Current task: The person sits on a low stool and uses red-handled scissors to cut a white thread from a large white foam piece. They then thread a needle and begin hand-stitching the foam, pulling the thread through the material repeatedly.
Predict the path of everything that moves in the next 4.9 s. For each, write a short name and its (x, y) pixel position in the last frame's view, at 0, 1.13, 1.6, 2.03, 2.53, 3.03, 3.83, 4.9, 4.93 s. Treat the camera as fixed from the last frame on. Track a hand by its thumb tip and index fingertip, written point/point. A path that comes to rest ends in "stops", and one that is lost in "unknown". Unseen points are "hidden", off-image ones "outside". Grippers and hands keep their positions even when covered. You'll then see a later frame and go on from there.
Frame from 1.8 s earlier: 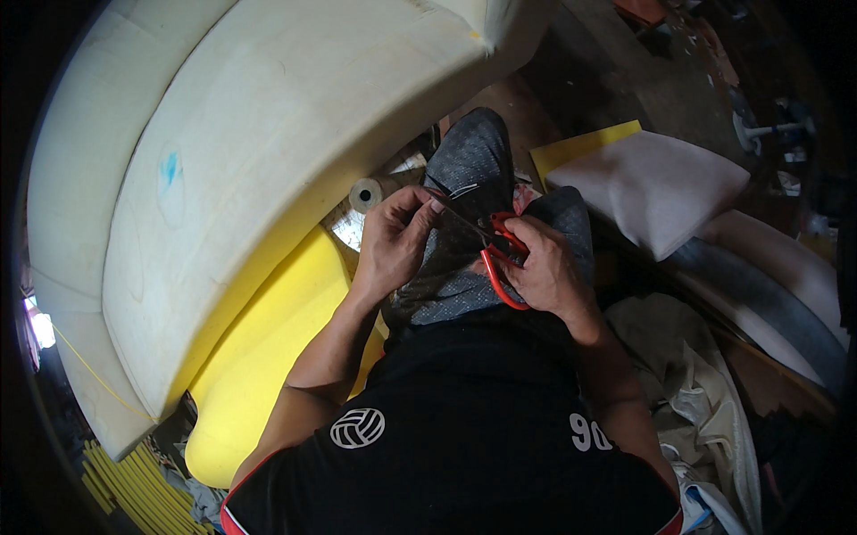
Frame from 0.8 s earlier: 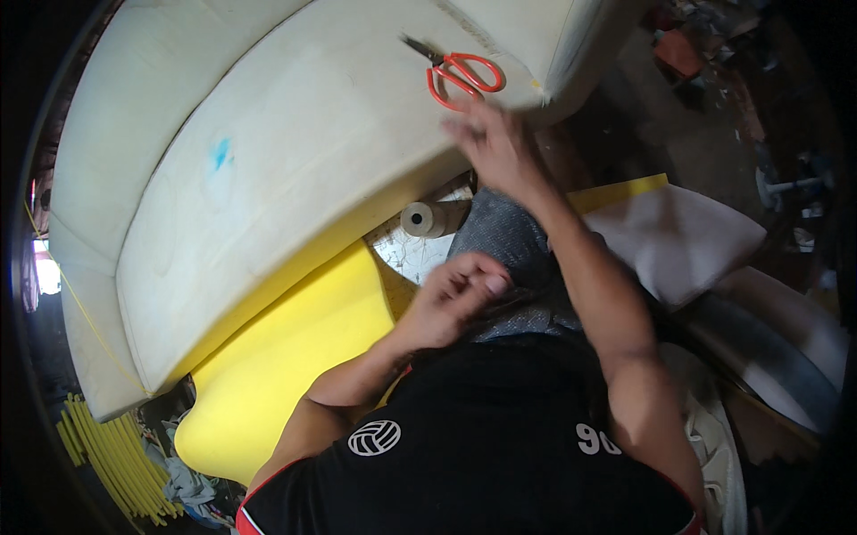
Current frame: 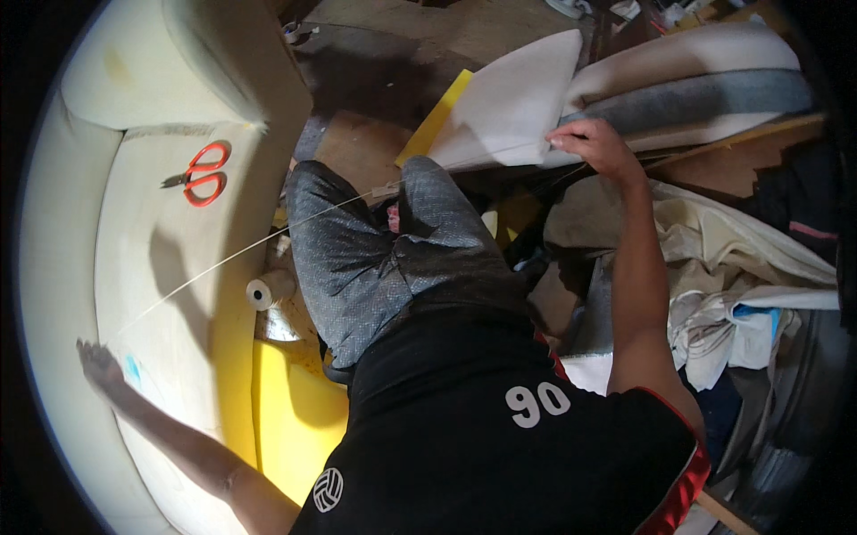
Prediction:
red-handled scissors: (198, 175) (198, 175) (198, 175) (202, 209) (210, 233) hidden hidden hidden hidden
white thread with needle: (335, 207) (294, 291) (383, 109) outside outside outside hidden outside outside
left hand: (83, 345)/(83, 338) (121, 356)/(122, 349) (174, 183)/(160, 186) (175, 194)/(166, 212) (187, 204)/(180, 218) (205, 192)/(198, 208) (229, 156)/(223, 171) (305, 77)/(303, 82) (305, 78)/(304, 82)
right hand: (558, 142)/(553, 138) (793, 129)/(798, 122) unknown

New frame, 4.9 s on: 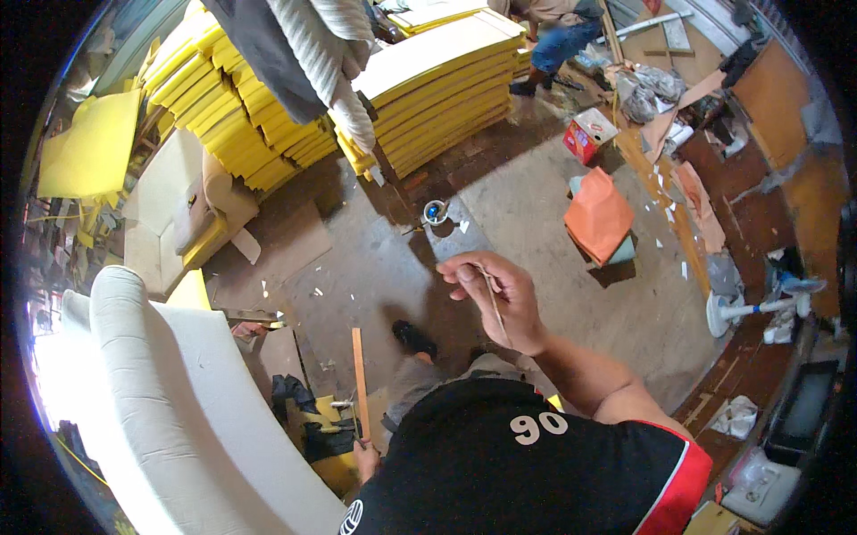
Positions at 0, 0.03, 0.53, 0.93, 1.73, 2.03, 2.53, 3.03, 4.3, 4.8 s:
red-handled scissors: hidden hidden (343, 413) (316, 378) (239, 274) (206, 251) (142, 232) (121, 285) (111, 372) (136, 380)
white thread with needle: (495, 305) (492, 297) (295, 211) (228, 190) (173, 137) (159, 164) (130, 188) (148, 247) (106, 308) (103, 321)
left hand: (370, 440)/(368, 439) (371, 437)/(370, 436) (331, 386)/(332, 392) (310, 351)/(312, 356) (238, 267)/(248, 279) (205, 241)/(213, 248) (140, 209)/(145, 204) (123, 298)/(125, 295) (116, 374)/(118, 373) (140, 383)/(142, 383)
right hand: (459, 269)/(443, 264) (459, 263)/(444, 259) (276, 196)/(273, 199) (218, 190)/(218, 195) (167, 144)/(166, 149) (155, 168)/(155, 174) (115, 167)/(116, 171) (161, 176)/(164, 176) (99, 223)/(100, 221) (76, 263)/(77, 263)

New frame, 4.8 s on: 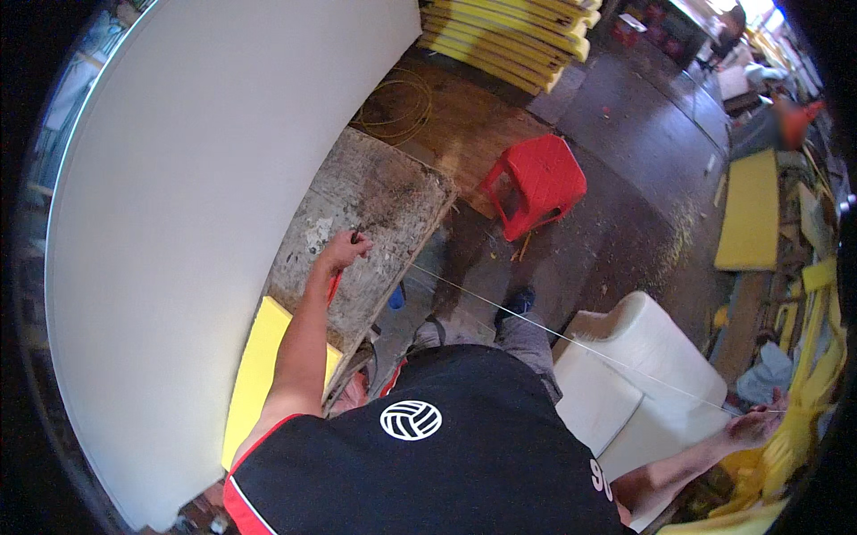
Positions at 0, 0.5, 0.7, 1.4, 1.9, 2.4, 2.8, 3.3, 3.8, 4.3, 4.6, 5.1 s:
red-handled scissors: (339, 272) (362, 268) (332, 252) (351, 219) stops
white thread with needle: (562, 336) (680, 256) (703, 227) (666, 83) (634, 44) outside outside outside outside outside outside outside
red plastic stool: (536, 183) (536, 183) (536, 183) (536, 183) (536, 183) (536, 183) (536, 183) (536, 183) (536, 183) (536, 183) (487, 157) (483, 152)
left hand: (371, 243)/(366, 248) (350, 234)/(338, 233) (346, 219)/(335, 216) (389, 171)/(374, 161) (506, 132)/(499, 129) (544, 140)/(534, 148) (540, 127)/(530, 134) (516, 124)/(517, 134) (482, 110)/(484, 119) (466, 105)/(466, 113) (478, 111)/(474, 117) (485, 119)/(480, 124)

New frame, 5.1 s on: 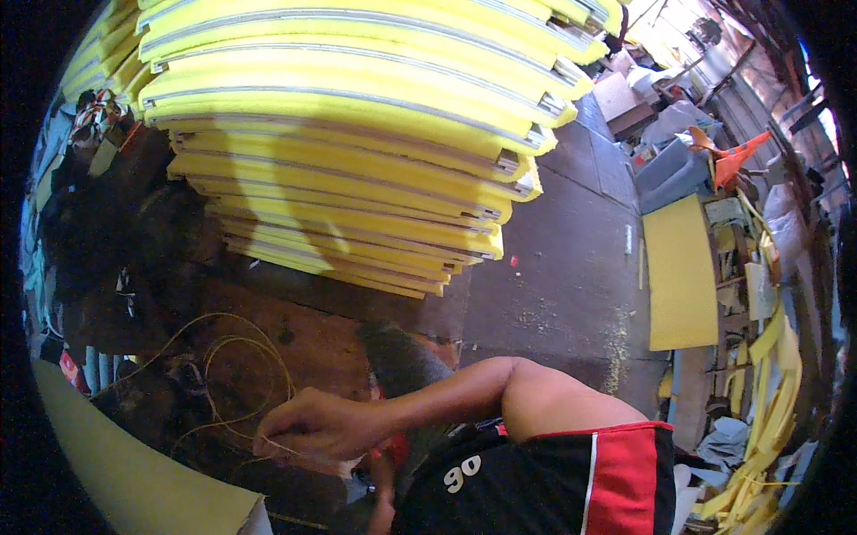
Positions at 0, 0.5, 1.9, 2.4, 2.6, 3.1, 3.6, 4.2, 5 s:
white thread with needle: (285, 449) (395, 501) (377, 431) (385, 430) (383, 455) (357, 467) (308, 506) outside (435, 462)
red plastic stool: (388, 439) hidden hidden (396, 457) (396, 457) (396, 457) (396, 457) (396, 457) hidden
left hand: (388, 451)/(383, 452) (370, 452)/(363, 451) (354, 510)/(352, 505) (328, 494)/(327, 488) (339, 485)/(337, 478) (295, 484)/(292, 477) outside/(320, 534) outside (333, 530)/(333, 526)
right hand: (275, 451)/(265, 452) (392, 504)/(378, 507) (425, 349)/(416, 335) (507, 322)/(494, 309) (522, 363)/(500, 344) (438, 437)/(415, 418) (335, 314)/(290, 286) (331, 267)/(313, 226) (645, 289)/(645, 252)

